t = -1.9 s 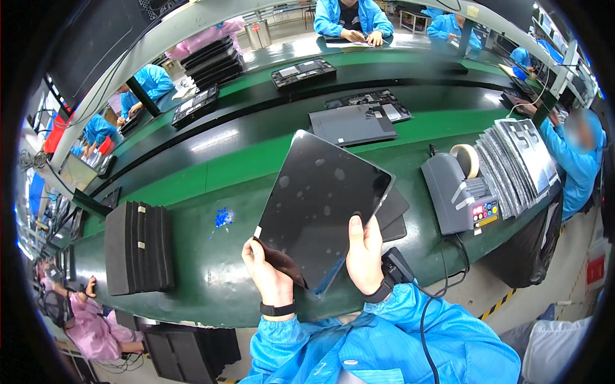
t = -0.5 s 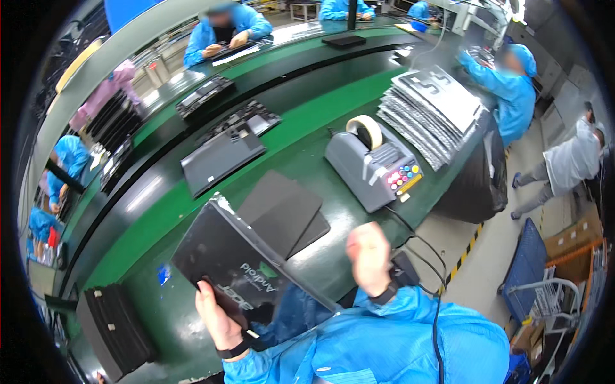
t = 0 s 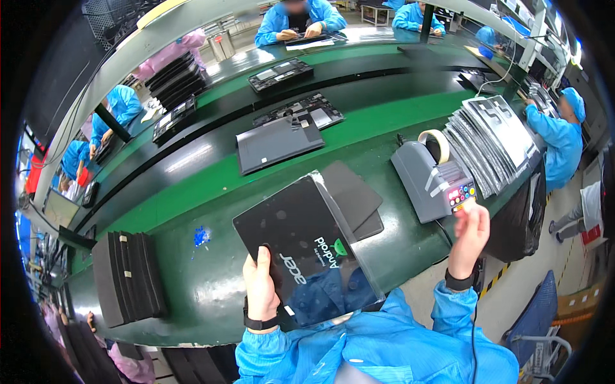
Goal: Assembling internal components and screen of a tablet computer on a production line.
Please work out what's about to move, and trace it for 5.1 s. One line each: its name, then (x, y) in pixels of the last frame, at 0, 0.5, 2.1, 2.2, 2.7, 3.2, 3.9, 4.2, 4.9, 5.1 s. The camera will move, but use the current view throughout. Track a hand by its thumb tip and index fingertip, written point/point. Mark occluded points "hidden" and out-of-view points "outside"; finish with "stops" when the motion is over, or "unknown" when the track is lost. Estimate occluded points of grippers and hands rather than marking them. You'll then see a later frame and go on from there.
black Acer tablet: (306, 252) (303, 257) (174, 189) (176, 177) (137, 199) stops
tablet screen panel with silver back: (279, 144) (279, 144) (279, 144) (279, 144) (279, 144) (206, 165) (234, 201) (309, 246) (302, 251) (310, 255)
tablet chassis with circuit boards: (303, 111) (303, 111) (303, 111) (303, 111) (303, 111) (238, 139) (252, 161) (310, 202) stops
small piece of masking tape: (468, 204) (328, 201) (201, 206) (197, 185) (177, 194) (146, 207) stops
left hand: (262, 246)/(270, 245) (268, 251)/(273, 243) (164, 217)/(165, 216) (185, 196)/(174, 199) (174, 189)/(173, 193) (197, 184)/(194, 192) (211, 218)/(211, 225) (265, 261)/(264, 261) (258, 275)/(256, 268) (261, 242)/(251, 227)
right hand: (471, 208)/(465, 209) (332, 203)/(346, 201) (393, 231)/(382, 241) (401, 231)/(392, 242) (333, 165)/(331, 171) (269, 130)/(285, 128) (323, 150)/(319, 159) (381, 198)/(374, 203) (354, 230)/(351, 230) (357, 230)/(353, 231)

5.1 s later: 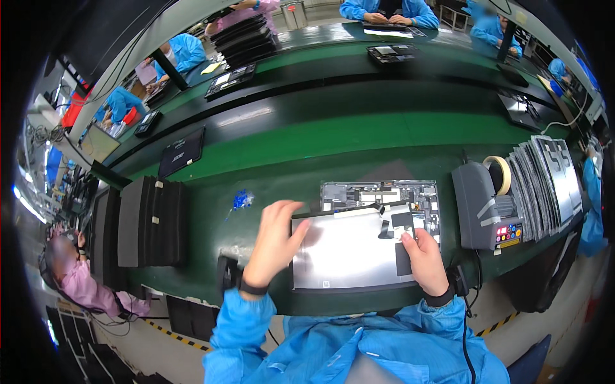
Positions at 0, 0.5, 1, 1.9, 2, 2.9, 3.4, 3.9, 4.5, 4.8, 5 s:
tablet screen panel with silver back: (353, 250) (351, 255) (350, 255) (354, 253) (354, 254) (309, 204) (376, 245) (381, 229) (379, 222) (376, 226) (370, 231)
tablet chassis with circuit boards: (381, 204) (381, 204) (381, 204) (381, 204) (381, 204) (381, 204) (381, 204) (375, 208) (368, 225) (355, 231) (343, 240)
left hand: (306, 223)/(300, 205) (327, 218)/(315, 223) (328, 217)/(314, 225) (335, 221)/(331, 219) (308, 208)/(303, 206) (308, 193)/(320, 185) (389, 220)/(381, 200) (328, 212)/(317, 222) (328, 214)/(318, 224) (314, 225)/(304, 231) (312, 228)/(305, 225)
right hand: (404, 236)/(399, 236) (403, 238)/(398, 240) (405, 235)/(399, 238) (405, 237)/(399, 234) (406, 238)/(400, 235) (361, 240)/(347, 254) (446, 226)/(442, 217) (438, 199)/(436, 205) (428, 202)/(443, 204) (439, 203)/(440, 203) (436, 204)/(437, 205)

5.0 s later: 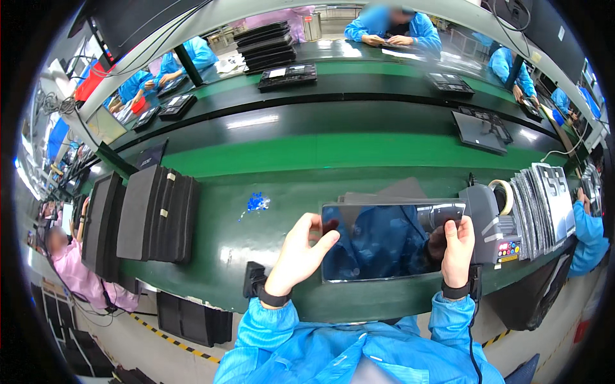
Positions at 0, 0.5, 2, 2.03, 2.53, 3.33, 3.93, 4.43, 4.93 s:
tablet screen panel with silver back: (389, 241) (380, 244) (397, 277) (397, 277) (380, 248) (379, 218) (363, 253) (371, 259) (368, 255)
tablet chassis with circuit boards: (389, 241) (394, 241) (420, 298) (420, 298) (384, 266) (397, 223) (397, 256) (410, 263) (395, 258)
small piece of masking tape: (498, 266) (498, 266) (370, 233) (368, 234) (327, 214) (308, 217) (322, 301) (329, 308) (323, 302)
left hand: (337, 234)/(329, 231) (324, 232)/(309, 218) (363, 245)/(356, 232) (363, 245)/(357, 232) (317, 222)/(307, 211) (302, 223)/(301, 218) (331, 238)/(338, 236) (331, 242)/(336, 250) (325, 234)/(331, 241)
right hand: (449, 219)/(449, 221) (472, 245)/(473, 236) (381, 249)/(381, 239) (379, 247)/(379, 238) (422, 282)/(418, 290) (397, 242)/(390, 236) (413, 231)/(415, 233) (405, 237)/(388, 233) (502, 265)/(493, 266)

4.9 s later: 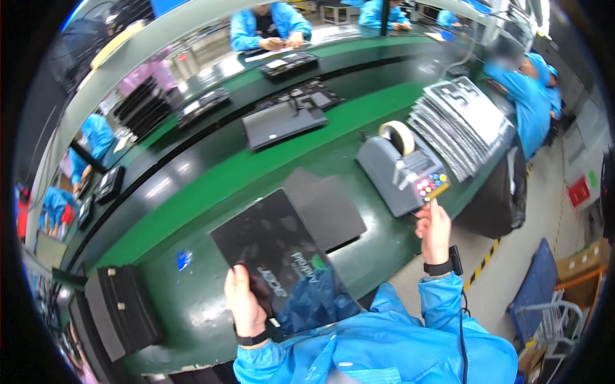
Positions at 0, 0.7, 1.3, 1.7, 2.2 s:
tablet screen panel with silver back: (286, 264) (284, 267) (281, 266) (279, 267) (264, 271)
tablet chassis with circuit boards: (286, 264) (284, 267) (281, 266) (279, 267) (264, 271)
small piece of masking tape: (431, 204) (305, 207) (293, 209) (293, 207) (272, 213)
left hand: (238, 266)/(247, 269) (245, 267)/(252, 262) (242, 270)/(250, 262) (241, 272)/(246, 262) (225, 276)/(233, 269)
right hand: (436, 201)/(427, 206) (310, 209)/(320, 210) (298, 210)/(310, 212) (299, 217)/(301, 206) (297, 203)/(289, 217)

